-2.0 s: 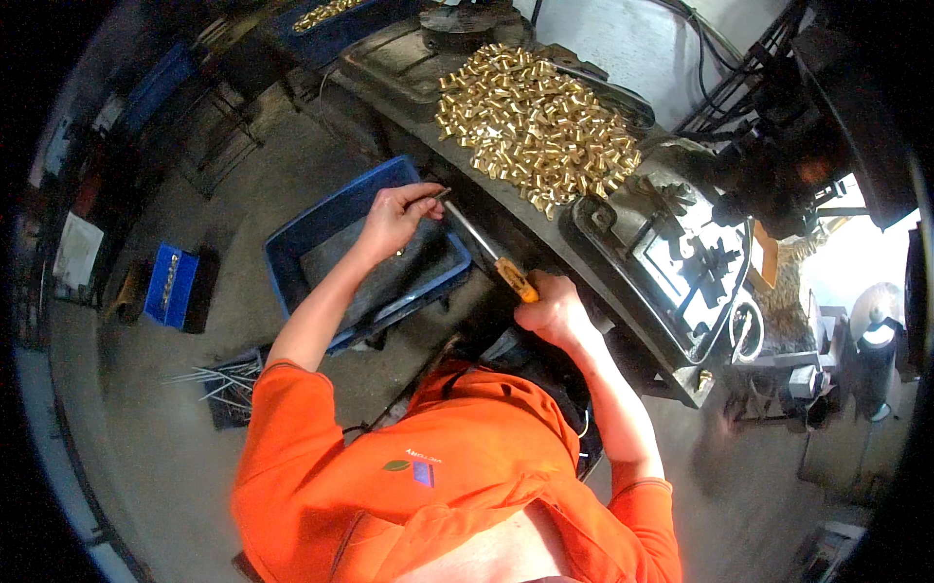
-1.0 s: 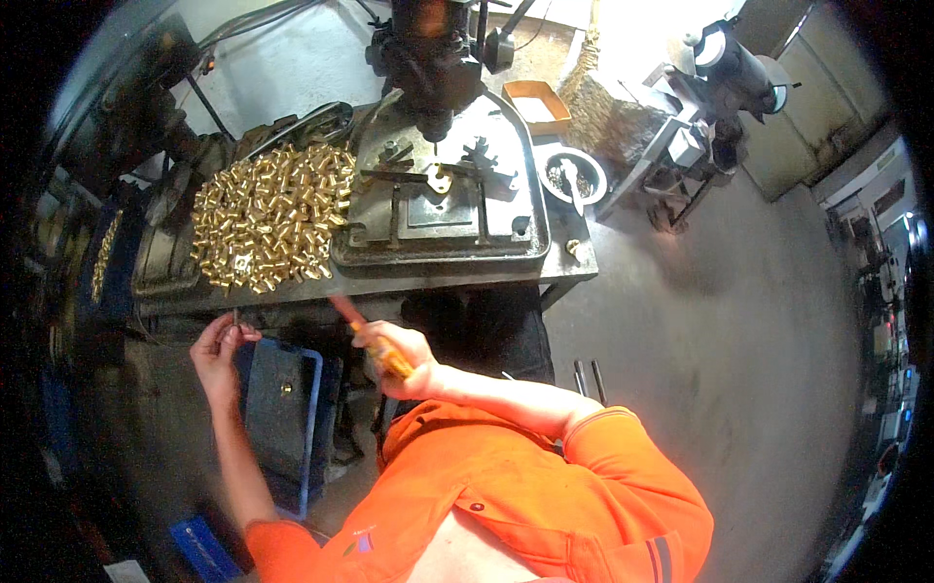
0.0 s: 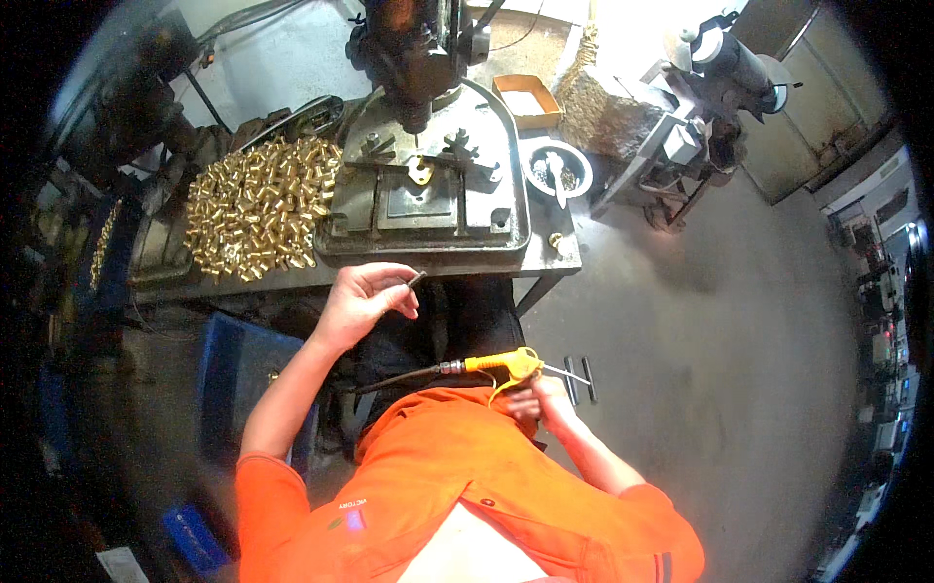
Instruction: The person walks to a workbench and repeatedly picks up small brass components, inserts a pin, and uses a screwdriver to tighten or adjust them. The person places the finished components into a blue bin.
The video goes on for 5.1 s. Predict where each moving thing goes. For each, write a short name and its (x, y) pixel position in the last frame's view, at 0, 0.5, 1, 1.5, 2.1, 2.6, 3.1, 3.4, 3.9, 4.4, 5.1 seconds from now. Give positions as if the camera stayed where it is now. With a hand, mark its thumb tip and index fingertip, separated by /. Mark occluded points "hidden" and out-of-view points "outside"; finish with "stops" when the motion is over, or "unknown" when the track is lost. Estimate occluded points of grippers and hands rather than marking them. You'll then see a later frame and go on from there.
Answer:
yellow air blow gun: (514, 363) (519, 337) (519, 337) (519, 337) (510, 331) (503, 338) (489, 309) (420, 272) (435, 316) (396, 272) (387, 239)
small steel tap bit: (416, 280) (515, 273) hidden hidden hidden hidden hidden hidden hidden hidden hidden
left hand: (406, 289)/(417, 276) (497, 281)/(516, 244) (457, 236)/(467, 208) (376, 298)/(379, 278) (415, 360)/(411, 350) (422, 381)/(424, 372) (417, 387)/(424, 365) (425, 362)/(418, 318) (408, 388)/(404, 363) (401, 330)/(381, 274) (382, 281)/(375, 248)
right hand: (531, 379)/(517, 381) (537, 310)/(520, 292) (559, 167)/(543, 165) (529, 117)/(536, 116) (584, 198)/(555, 192) (481, 337)/(471, 327) (469, 357)/(447, 334) (426, 315)/(397, 282) (467, 357)/(431, 328) (412, 289)/(383, 266) (405, 241)/(380, 224)

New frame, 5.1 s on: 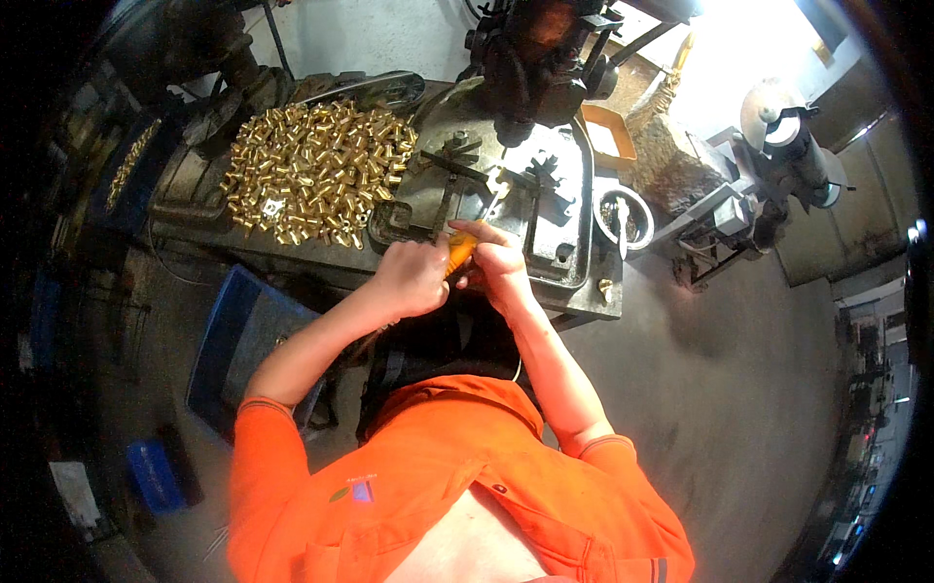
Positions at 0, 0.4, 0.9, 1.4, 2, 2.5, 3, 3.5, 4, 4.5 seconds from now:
yellow air blow gun: (461, 249) (477, 352) (474, 342) (474, 342) (448, 340) (490, 338) (344, 264) (467, 284) (439, 324) (441, 320)
small brass fitting: hidden hidden hidden (374, 202) (370, 264) (429, 333) (382, 310) (336, 286) (336, 269) (349, 276)
left hand: (437, 285)/(438, 250) (455, 369)/(465, 357) (374, 197)/(371, 181) (363, 193)/(374, 201) (352, 262)/(371, 265) (416, 328)/(425, 339) (377, 317)/(390, 314) (321, 282)/(331, 297) (324, 252)/(328, 273) (339, 258)/(340, 277)
right hand: (476, 254)/(452, 229) (506, 374)/(491, 336) (505, 362)/(491, 333) (520, 382)/(501, 358) (462, 325)/(447, 323) (479, 418)/(445, 398) (373, 338)/(362, 278) (466, 325)/(444, 288) (462, 353)/(469, 335) (466, 352)/(467, 338)

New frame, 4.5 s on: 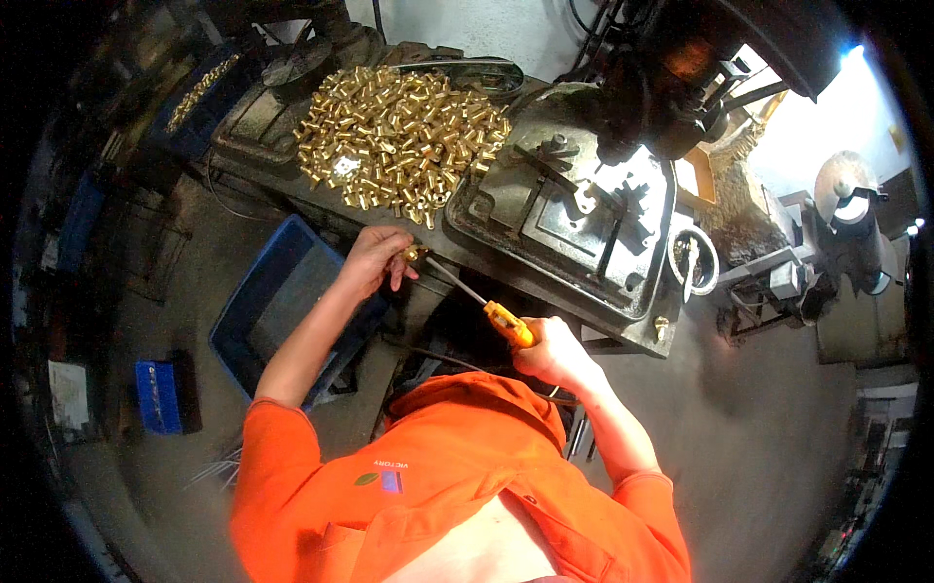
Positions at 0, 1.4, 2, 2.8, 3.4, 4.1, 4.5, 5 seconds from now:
yellow air blow gun: (505, 322) (556, 358) (551, 336) stops
small brass fitting: (416, 254) (559, 209) (586, 187) (588, 197) stops
white toothbrush: (690, 271) (690, 271) (690, 271) (690, 271) (707, 265) (728, 266) (721, 258) (604, 196)
left hand: (410, 233)/(406, 253) (552, 204)/(551, 206) (585, 195)/(574, 197) (591, 198)/(584, 192) (588, 199)/(582, 187) (521, 210)/(519, 194) (514, 220)/(510, 206) (509, 227)/(505, 215)
right hand: (518, 359)/(521, 345) (551, 369)/(540, 366) (569, 391)/(557, 365) (690, 353)/(688, 321) (710, 289)/(707, 272) (740, 295)/(741, 291) (719, 309)/(720, 291) (609, 242)/(609, 228)

